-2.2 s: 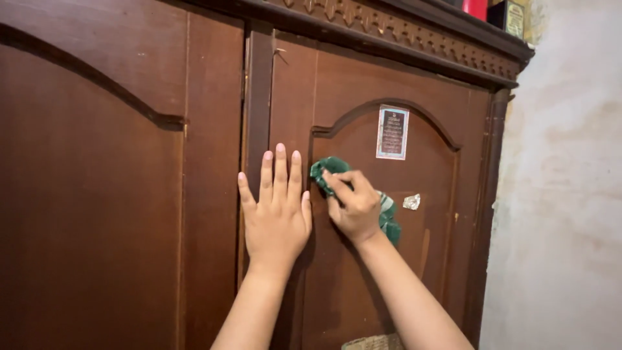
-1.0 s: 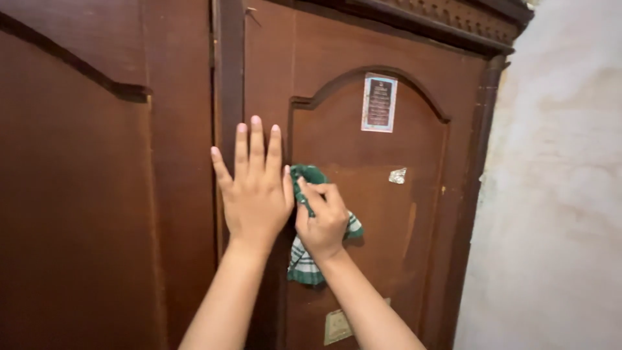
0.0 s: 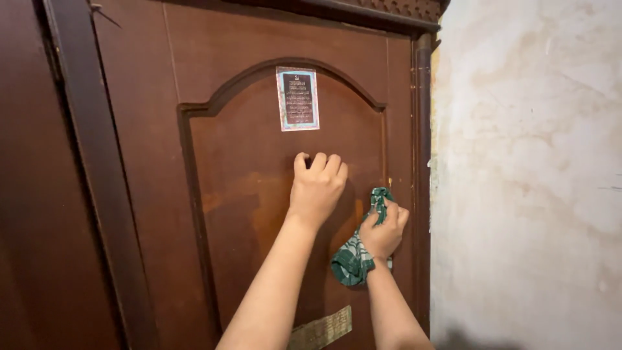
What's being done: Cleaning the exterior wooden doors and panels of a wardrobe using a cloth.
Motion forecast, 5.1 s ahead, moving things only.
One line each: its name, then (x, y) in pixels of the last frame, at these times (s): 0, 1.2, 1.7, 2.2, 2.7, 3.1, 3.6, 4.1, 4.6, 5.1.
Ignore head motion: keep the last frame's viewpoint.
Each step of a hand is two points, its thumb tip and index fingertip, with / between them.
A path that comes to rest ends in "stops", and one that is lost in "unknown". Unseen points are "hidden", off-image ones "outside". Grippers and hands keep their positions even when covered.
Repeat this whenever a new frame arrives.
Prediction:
green and white checked cloth: (362, 243) (368, 247) (365, 252) (287, 251) (234, 346) (260, 281) (334, 272) (211, 253) (332, 163) (347, 180)
left hand: (335, 175)/(337, 172) (284, 183)/(285, 181) (296, 344)/(306, 341) (224, 269)/(216, 238) (197, 289)/(176, 260) (192, 294)/(185, 261) (184, 296)/(181, 260) (185, 294)/(171, 255) (187, 296)/(174, 262) (190, 298)/(174, 265)
right hand: (376, 210)/(383, 201) (380, 214)/(388, 202) (368, 215)/(373, 207) (287, 210)/(290, 197) (214, 312)/(217, 297) (253, 248)/(246, 238) (344, 236)/(347, 228) (188, 218)/(169, 202) (327, 131)/(323, 111) (348, 138)/(354, 121)

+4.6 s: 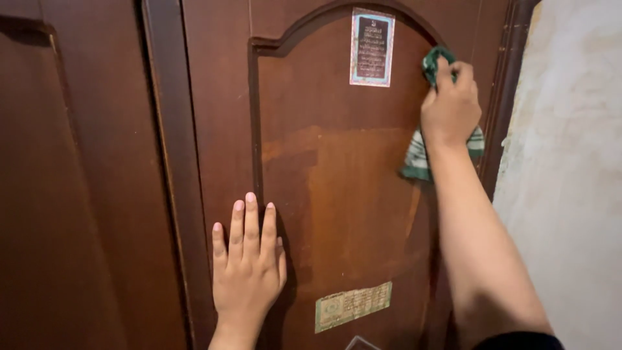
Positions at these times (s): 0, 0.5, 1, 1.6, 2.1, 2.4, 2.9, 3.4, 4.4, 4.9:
green and white checked cloth: (433, 126) (444, 148) (421, 257) outside outside outside (331, 348) (374, 263) outside outside
left hand: (275, 240)/(266, 205) (277, 242)/(267, 208) (278, 244)/(271, 210) (283, 330)/(275, 297) outside outside outside outside outside outside/(279, 324)
right hand: (435, 86)/(437, 61) (458, 98)/(469, 78) (435, 217)/(447, 198) outside/(407, 346) (366, 343)/(372, 339) (341, 349)/(341, 330) (333, 310)/(329, 309) (386, 233)/(397, 223) (342, 349)/(352, 332) outside

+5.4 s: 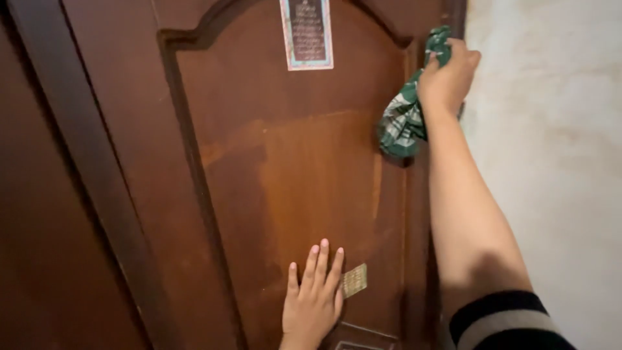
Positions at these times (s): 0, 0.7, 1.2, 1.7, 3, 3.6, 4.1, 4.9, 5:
green and white checked cloth: (410, 105) (407, 321) (455, 247) (448, 141) outside outside outside outside (407, 331)
left hand: (340, 287)/(340, 251) (350, 287)/(351, 255) (354, 296)/(356, 263) (349, 302)/(352, 268) outside outside outside outside outside
right hand: (438, 61)/(452, 50) (426, 304)/(438, 294) (469, 237)/(470, 238) (457, 118)/(463, 89) (406, 339)/(410, 327) outside/(380, 349) outside (397, 329)/(387, 319) (404, 301)/(402, 289)

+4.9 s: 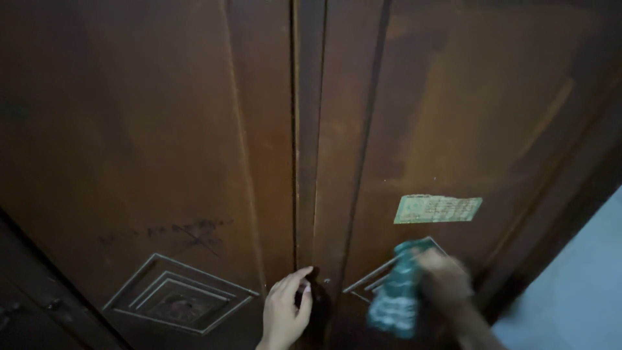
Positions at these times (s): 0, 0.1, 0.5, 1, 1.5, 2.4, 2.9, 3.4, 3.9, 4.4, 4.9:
green and white checked cloth: (401, 289) (424, 270) (374, 284) (345, 287) (368, 273) (404, 289) (400, 266) (396, 266) (392, 276) (351, 304) (364, 290)
left hand: (307, 287)/(309, 268) (308, 287)/(310, 269) (336, 288)/(341, 273) (347, 254)/(358, 230) (338, 254)/(350, 233) (342, 249)/(354, 227) (348, 246)/(360, 225) (349, 248)/(360, 227) (348, 246)/(358, 226) (349, 250)/(359, 231) (351, 249)/(359, 231)
right hand: (416, 265)/(410, 253) (435, 245)/(438, 235) (377, 276)/(374, 260) (354, 284)/(355, 267) (392, 257)/(399, 243) (423, 272)/(428, 262) (404, 268)/(406, 255) (399, 266)/(398, 253) (395, 276)/(396, 258) (350, 299)/(361, 293) (383, 271)/(386, 279)

